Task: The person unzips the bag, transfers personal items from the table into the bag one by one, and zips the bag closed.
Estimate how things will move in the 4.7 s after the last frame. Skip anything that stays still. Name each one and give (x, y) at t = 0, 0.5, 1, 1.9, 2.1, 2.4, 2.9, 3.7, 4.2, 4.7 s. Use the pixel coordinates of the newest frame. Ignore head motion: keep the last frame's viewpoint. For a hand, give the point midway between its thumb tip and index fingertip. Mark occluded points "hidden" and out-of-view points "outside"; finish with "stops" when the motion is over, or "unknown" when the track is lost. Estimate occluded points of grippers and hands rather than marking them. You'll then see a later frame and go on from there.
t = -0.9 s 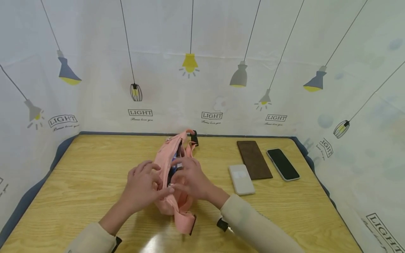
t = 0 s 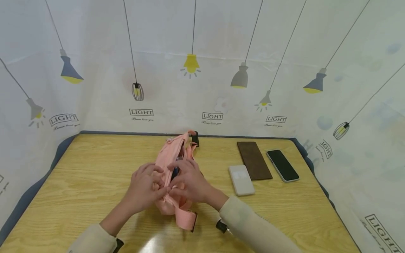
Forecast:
left hand: (169, 188) (168, 188) (167, 188) (172, 181) (174, 182) (174, 183) (174, 186) (175, 186) (170, 164) (168, 153)
right hand: (173, 187) (176, 179) (178, 171) (183, 162) (187, 156) (189, 148) (190, 140) (189, 142) (188, 145) (179, 143)

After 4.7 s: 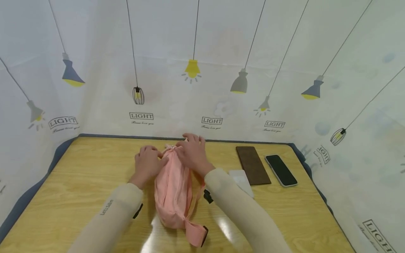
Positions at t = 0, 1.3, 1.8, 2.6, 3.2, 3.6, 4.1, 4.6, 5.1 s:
left hand: (168, 157) (173, 156) (179, 152) (173, 150) (172, 149) (169, 148) (166, 145) (165, 145) (166, 149)
right hand: (179, 147) (187, 150) (186, 150) (183, 159) (183, 170) (184, 180) (188, 190) (191, 195) (187, 197)

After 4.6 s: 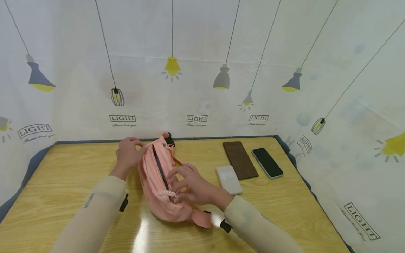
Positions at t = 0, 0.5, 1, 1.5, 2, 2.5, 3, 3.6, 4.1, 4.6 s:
left hand: (149, 146) (151, 151) (156, 159) (158, 161) (154, 169) (150, 164) stops
right hand: (177, 196) (173, 199) (172, 198) (177, 170) (173, 173) (177, 170) (182, 169) (196, 161) (224, 153) (239, 156)

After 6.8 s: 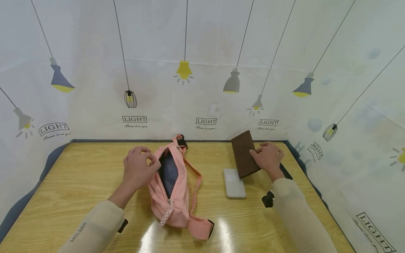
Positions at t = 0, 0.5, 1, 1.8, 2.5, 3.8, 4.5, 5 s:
long brown wallet: (246, 154) (229, 153) (211, 154) (186, 152) (176, 160) (172, 170) stops
left hand: (158, 163) (159, 163) (160, 162) (162, 161) (163, 160) (163, 159) (164, 158) (165, 155)
right hand: (251, 152) (236, 151) (219, 150) (196, 148) (183, 161) (180, 171) (176, 168) (175, 166)

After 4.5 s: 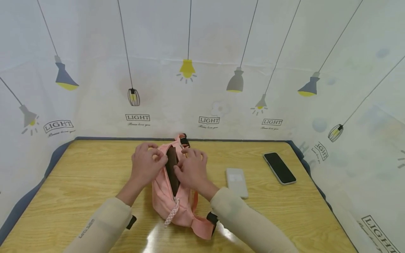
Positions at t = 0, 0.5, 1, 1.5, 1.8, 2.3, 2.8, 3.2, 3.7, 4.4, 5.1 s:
black-screened smartphone: (280, 169) (280, 169) (280, 169) (280, 169) (280, 169) (280, 169) (280, 169) (278, 166) (278, 168) (276, 169) (265, 165)
right hand: (178, 167) (177, 165) (179, 165) (186, 151) (208, 149) (243, 155) (272, 162) (280, 166) (280, 169) (277, 172) (268, 164)

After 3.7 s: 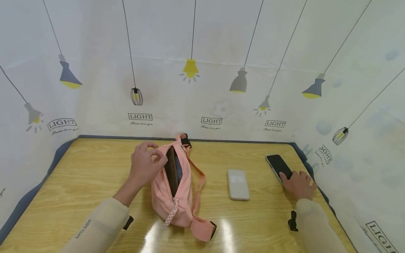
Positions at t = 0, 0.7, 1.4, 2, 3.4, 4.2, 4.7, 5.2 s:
black-screened smartphone: (280, 170) (279, 171) (267, 167) (254, 161) (190, 155) (178, 170) (173, 173) (172, 176)
right hand: (283, 171) (279, 174) (270, 166) (259, 160) (200, 152) (183, 165) (177, 171) (172, 174)

